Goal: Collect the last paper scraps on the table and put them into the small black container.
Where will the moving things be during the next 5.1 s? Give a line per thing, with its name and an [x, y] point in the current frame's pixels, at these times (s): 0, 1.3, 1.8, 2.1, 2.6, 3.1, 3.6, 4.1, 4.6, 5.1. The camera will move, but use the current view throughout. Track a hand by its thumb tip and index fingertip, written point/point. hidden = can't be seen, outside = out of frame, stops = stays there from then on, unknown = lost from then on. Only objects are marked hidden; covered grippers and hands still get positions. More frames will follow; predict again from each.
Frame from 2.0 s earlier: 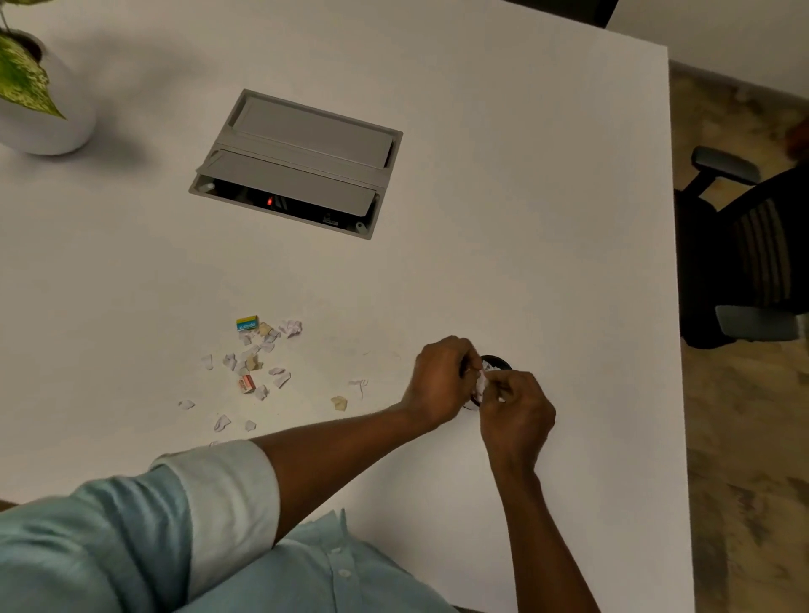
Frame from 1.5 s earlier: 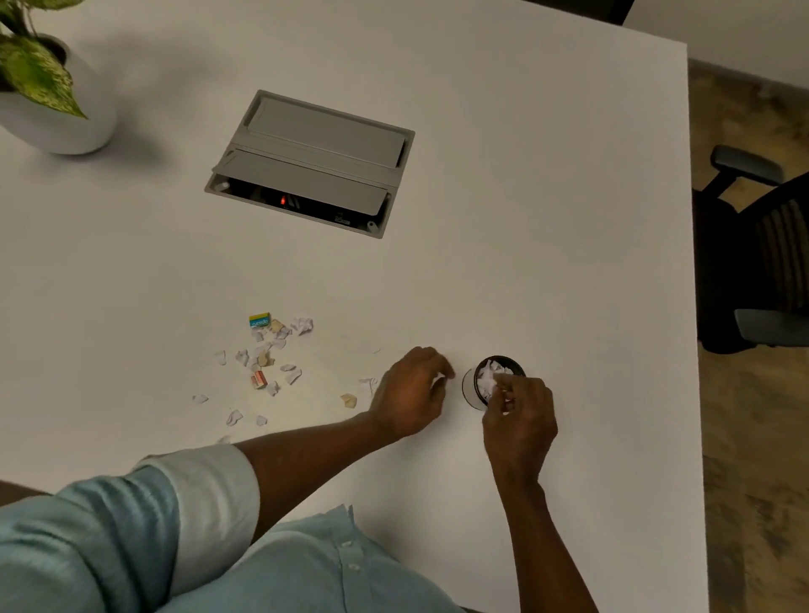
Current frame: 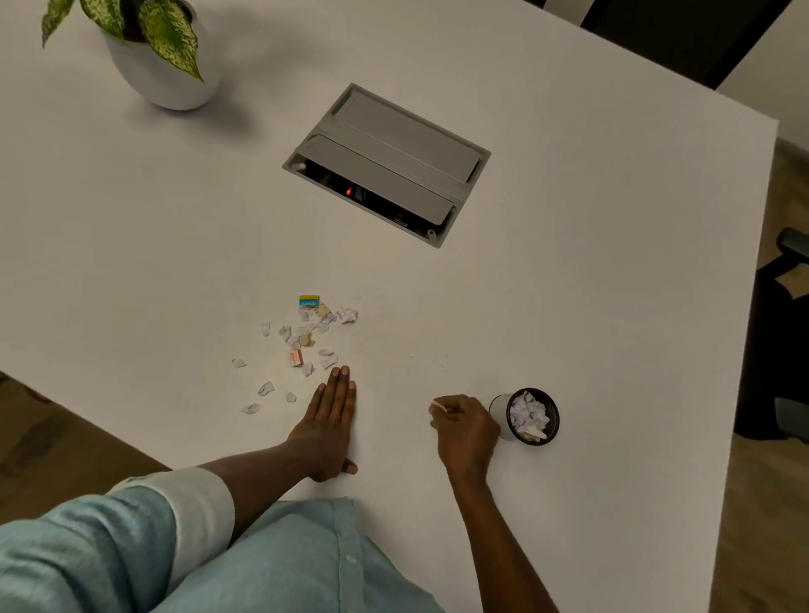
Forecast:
tan paper scrap: [441, 407] [534, 402] stops
left hand: [361, 459]/[347, 381] [361, 458]/[343, 381] [359, 454]/[345, 382] [361, 454]/[346, 382] [359, 460]/[345, 383] [362, 461]/[342, 381] [351, 463]/[346, 382] [323, 459]/[325, 424] [272, 425]/[221, 390] [254, 403]/[225, 363]
right hand: [435, 409]/[436, 408] [427, 376]/[446, 366] [401, 356]/[420, 348] [418, 356]/[415, 352] [440, 412]/[439, 407] [510, 430]/[510, 426] [541, 448]/[536, 421] [402, 447]/[393, 433] [327, 423]/[344, 386] [297, 386]/[320, 344]

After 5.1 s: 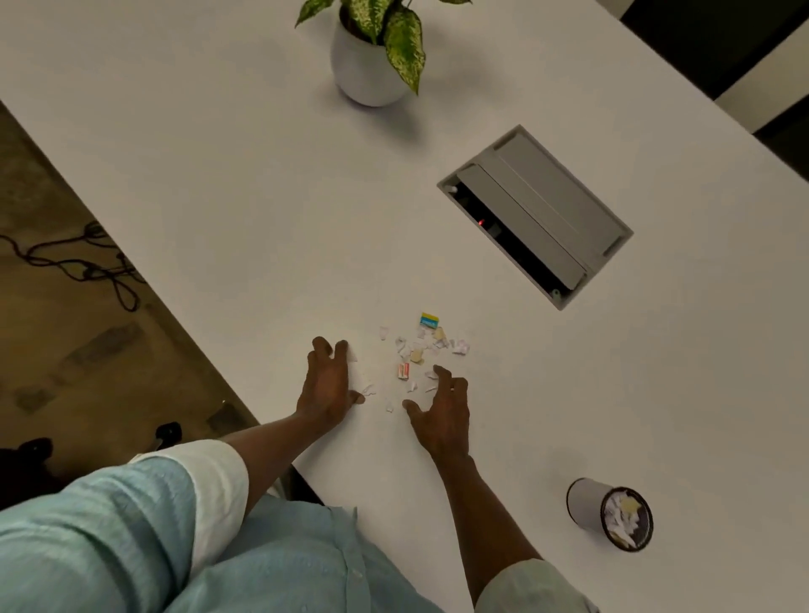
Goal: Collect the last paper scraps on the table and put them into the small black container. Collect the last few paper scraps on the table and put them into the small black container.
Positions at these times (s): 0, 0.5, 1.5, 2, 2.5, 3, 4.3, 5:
red and white wrapper: [403, 370] [403, 370] [475, 435] [602, 525] [643, 538] [632, 526] [622, 521] [622, 521]
bunch of white paper scraps: [358, 379] [365, 363] [410, 391] [558, 475] [629, 521] [633, 517] hidden hidden
left hand: [359, 401]/[347, 355] [347, 374]/[361, 366] [396, 399]/[410, 396] [545, 471]/[557, 477] [624, 513]/[632, 510] [575, 499]/[599, 504] [392, 443]/[392, 393] [381, 385]/[380, 327]
right hand: [406, 402]/[436, 369] [400, 365]/[408, 334] [466, 435]/[468, 427] [593, 513]/[604, 516] [641, 543]/[651, 536] [619, 550]/[654, 531] [503, 468]/[519, 443] [436, 375]/[472, 349]

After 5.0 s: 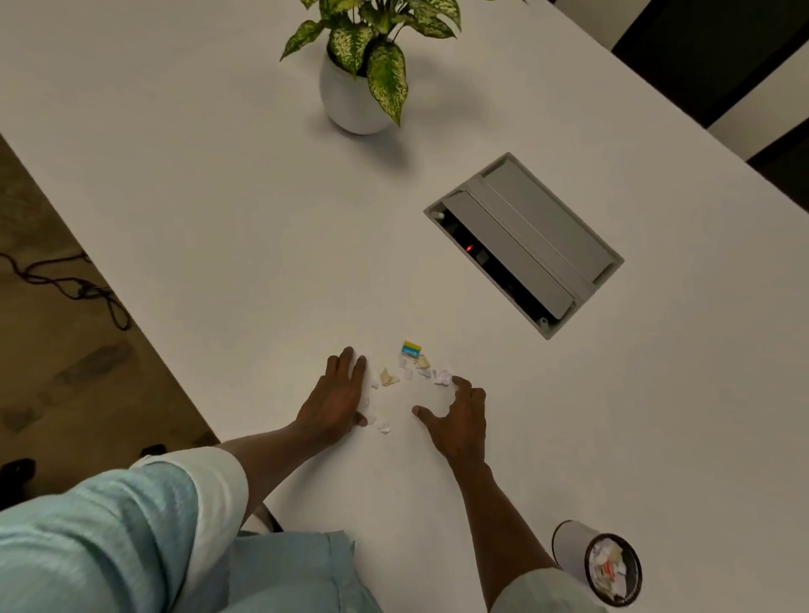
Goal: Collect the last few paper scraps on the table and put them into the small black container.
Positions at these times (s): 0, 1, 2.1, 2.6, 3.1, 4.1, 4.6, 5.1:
blue and yellow wrapper: [411, 350] [413, 376] [654, 582] [638, 574] hidden hidden hidden hidden
left hand: [358, 417]/[359, 355] [379, 391]/[387, 377] [610, 547]/[619, 555] [614, 536]/[629, 545] [468, 562]/[485, 497] [360, 472]/[368, 445] [346, 417]/[354, 353] [358, 397]/[372, 373]
right hand: [414, 408]/[454, 380] [418, 381]/[414, 364] [651, 592]/[661, 585] outside/[663, 596] [586, 595]/[620, 568] [426, 490]/[452, 463] [375, 433]/[409, 398] [366, 401]/[385, 373]

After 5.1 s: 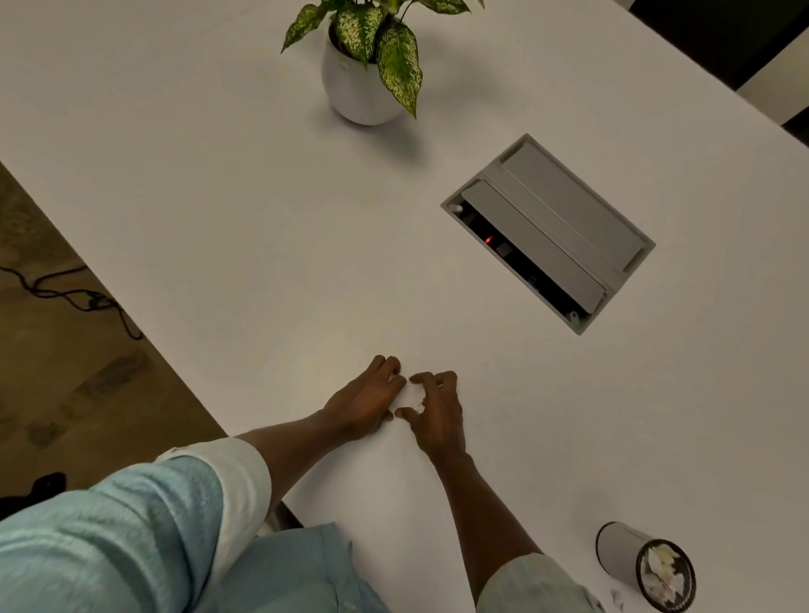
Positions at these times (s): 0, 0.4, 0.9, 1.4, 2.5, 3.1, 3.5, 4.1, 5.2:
bunch of small white paper scraps: [407, 397] [415, 408] [488, 467] [617, 576] [672, 585] [665, 581] [665, 581] hidden hidden
small white paper scrap: [617, 599] [617, 599] [617, 599] [617, 599] [617, 599] [617, 599] [617, 599] [618, 599] [666, 581]
left hand: [387, 408]/[400, 382] [382, 402]/[391, 407] [397, 421]/[408, 419] [583, 528]/[588, 531] [532, 596]/[548, 534] [462, 605]/[518, 541] [459, 601]/[516, 538] [463, 601]/[517, 540] [459, 607]/[518, 540]
right hand: [396, 413]/[413, 382] [411, 411]/[408, 409] [484, 466]/[494, 463] [599, 562]/[617, 566] [653, 609]/[675, 583] outside/[671, 594] outside outside/[626, 609] [675, 596]/[673, 586]

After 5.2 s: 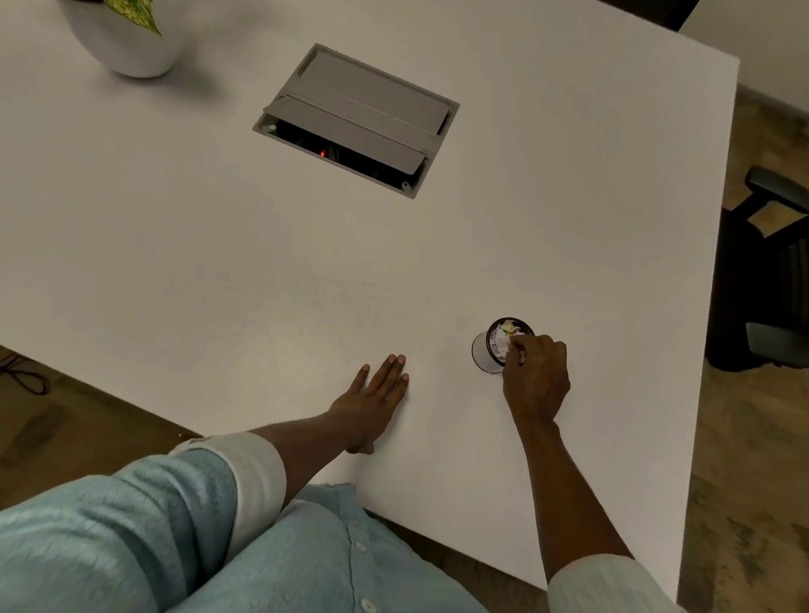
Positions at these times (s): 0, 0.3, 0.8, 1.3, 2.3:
left hand: [370, 444]/[400, 372] [369, 444]/[400, 371] [330, 453]/[361, 399] [313, 448]/[348, 407] [321, 369]/[315, 362]
right hand: [517, 350]/[515, 344] [517, 347]/[518, 350] [409, 350]/[404, 346] [321, 375]/[325, 369] [409, 359]/[397, 350]

